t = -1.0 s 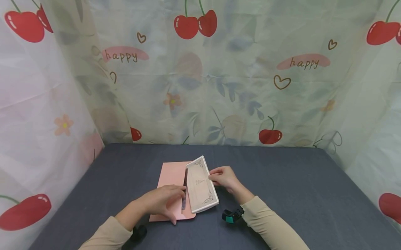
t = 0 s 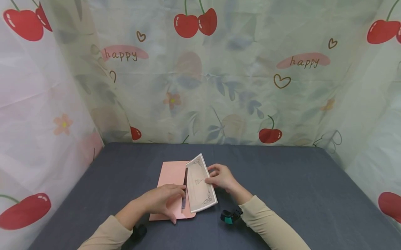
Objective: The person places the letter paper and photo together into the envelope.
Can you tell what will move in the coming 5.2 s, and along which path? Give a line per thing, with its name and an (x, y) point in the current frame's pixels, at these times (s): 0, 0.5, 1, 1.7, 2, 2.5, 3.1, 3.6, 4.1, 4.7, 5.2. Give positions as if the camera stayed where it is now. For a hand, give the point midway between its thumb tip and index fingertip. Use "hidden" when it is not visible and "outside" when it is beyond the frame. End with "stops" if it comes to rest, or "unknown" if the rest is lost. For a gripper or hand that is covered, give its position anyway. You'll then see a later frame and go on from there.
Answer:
folded cream letter paper with ornate border: (200, 183) (197, 184) (194, 184) (191, 185) (191, 186) (189, 186) stops
right hand: (206, 174) (203, 175) (201, 177) (199, 179) (200, 178) (198, 178) (195, 178) (194, 179) (194, 179) (192, 180) (190, 180)

